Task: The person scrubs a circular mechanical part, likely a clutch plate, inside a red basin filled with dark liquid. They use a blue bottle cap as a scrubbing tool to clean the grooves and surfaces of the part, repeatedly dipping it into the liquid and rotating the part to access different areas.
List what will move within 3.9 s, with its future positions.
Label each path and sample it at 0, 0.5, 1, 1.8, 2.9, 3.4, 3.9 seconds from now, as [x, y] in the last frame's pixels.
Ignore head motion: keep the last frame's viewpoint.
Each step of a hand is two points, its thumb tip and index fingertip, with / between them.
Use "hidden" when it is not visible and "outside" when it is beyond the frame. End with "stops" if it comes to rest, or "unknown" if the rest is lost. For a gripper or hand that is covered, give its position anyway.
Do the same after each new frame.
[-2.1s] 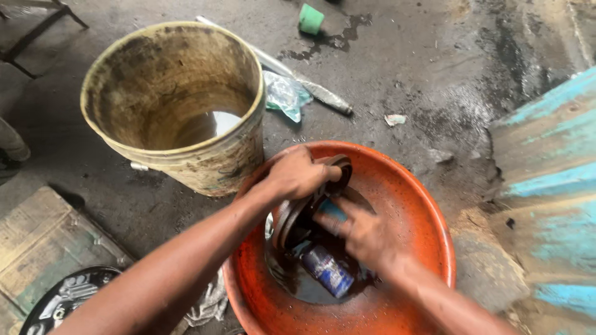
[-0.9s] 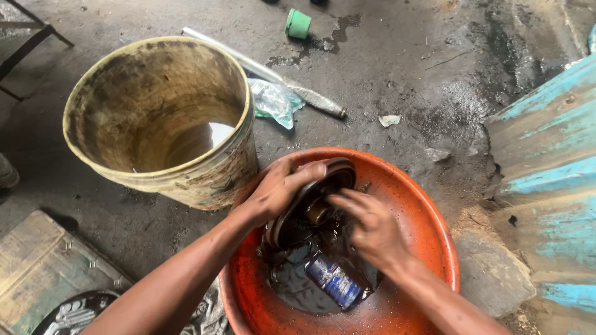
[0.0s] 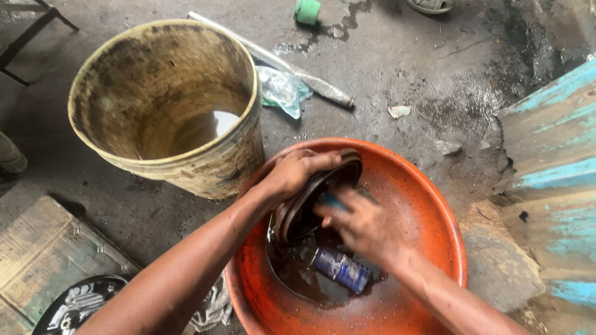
small blue scrubber: [333, 202] [338, 200] [351, 192] [332, 210] [345, 198] [354, 197] [354, 201]
left hand: [336, 158]/[340, 164] [338, 157]/[336, 163] [339, 157]/[330, 164] [335, 156]/[333, 159] [346, 184]/[317, 152] [340, 192]/[311, 155] [330, 192]/[306, 157]
right hand: [336, 216]/[322, 203] [340, 215]/[321, 203] [348, 213]/[328, 202] [342, 218]/[323, 205] [346, 223]/[329, 212] [344, 220]/[333, 210] [360, 212]/[353, 201]

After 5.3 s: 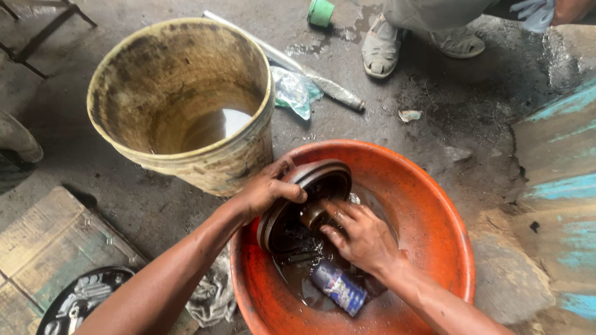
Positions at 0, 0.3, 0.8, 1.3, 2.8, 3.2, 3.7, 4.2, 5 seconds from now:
dark round metal clutch part: [304, 207] [311, 211] [319, 209] [305, 213] [319, 197] [321, 200] stops
small blue scrubber: hidden hidden [376, 286] [376, 286] [333, 214] [330, 219] [342, 206] [346, 200] [343, 205]
left hand: [297, 196]/[299, 179] [315, 192]/[306, 165] [334, 192]/[315, 161] [332, 186]/[337, 170] [322, 152]/[307, 159] [329, 153]/[326, 161] [332, 154]/[326, 165] [329, 152]/[327, 160] [328, 153]/[328, 158]
right hand: [321, 234]/[319, 208] [311, 227]/[318, 205] [319, 219]/[318, 223] [355, 254]/[367, 222] [354, 220]/[325, 215] [353, 212]/[328, 202] [352, 214]/[330, 200] [360, 209]/[334, 199] [359, 209]/[332, 200]

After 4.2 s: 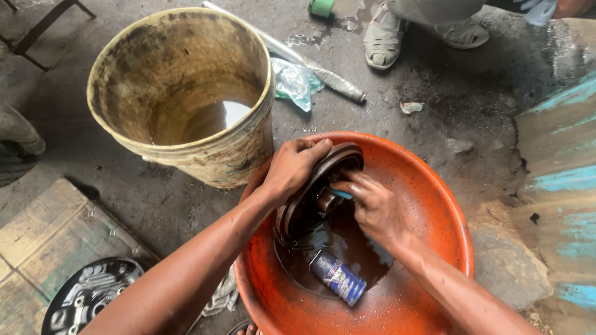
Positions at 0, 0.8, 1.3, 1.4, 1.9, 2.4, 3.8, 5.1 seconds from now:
small blue scrubber: [342, 194] [338, 199] [331, 208] [343, 196] [327, 208] [332, 214] [342, 202] [335, 206]
right hand: [356, 203]/[330, 193] [355, 203]/[328, 195] [353, 210]/[324, 202] [355, 203]/[331, 192] [354, 204]/[332, 201] [347, 212]/[327, 207] [344, 212]/[325, 205] [357, 203]/[336, 194]

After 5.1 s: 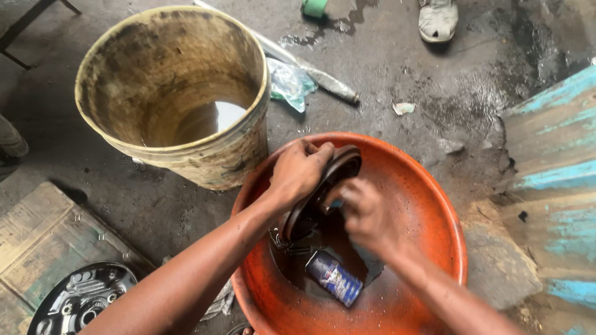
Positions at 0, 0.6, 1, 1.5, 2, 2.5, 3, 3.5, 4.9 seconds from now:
small blue scrubber: [336, 202] [341, 185] [313, 211] [315, 207] [318, 203] [324, 200] [330, 197] [336, 194] [335, 193]
left hand: [330, 142]/[316, 155] [330, 145]/[314, 154] [327, 142]/[314, 155] [325, 145]/[312, 157] [332, 143]/[327, 145] [337, 148]/[319, 144] [351, 153]/[324, 141] [365, 166]/[325, 137] [364, 162]/[327, 147]
right hand: [357, 199]/[336, 190] [350, 195]/[332, 186] [336, 204]/[314, 196] [349, 195]/[324, 184] [333, 205]/[312, 192] [319, 192]/[315, 185] [332, 183]/[327, 178] [341, 206]/[336, 199] [327, 209]/[329, 203]

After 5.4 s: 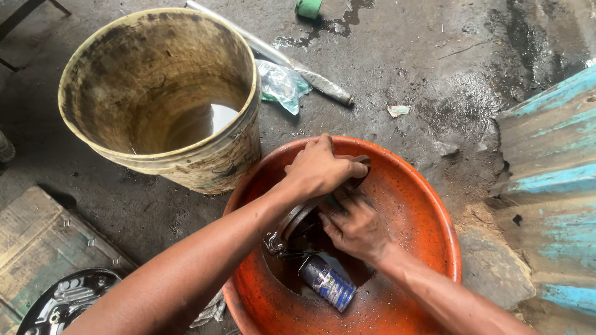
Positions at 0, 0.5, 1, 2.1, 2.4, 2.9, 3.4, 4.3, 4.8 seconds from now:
left hand: [364, 171]/[324, 144] [361, 170]/[324, 148] [363, 173]/[323, 145] [360, 169]/[321, 147] [364, 171]/[322, 144] [366, 175]/[323, 142] [364, 175]/[321, 143] [346, 164]/[319, 152] [353, 166]/[322, 151]
right hand: [326, 213]/[327, 201] [331, 211]/[330, 205] [320, 209]/[325, 207] [312, 197]/[309, 198] [316, 202]/[322, 183] [315, 195]/[323, 185] [313, 200]/[320, 180] [308, 205]/[312, 202] [307, 217]/[323, 194]

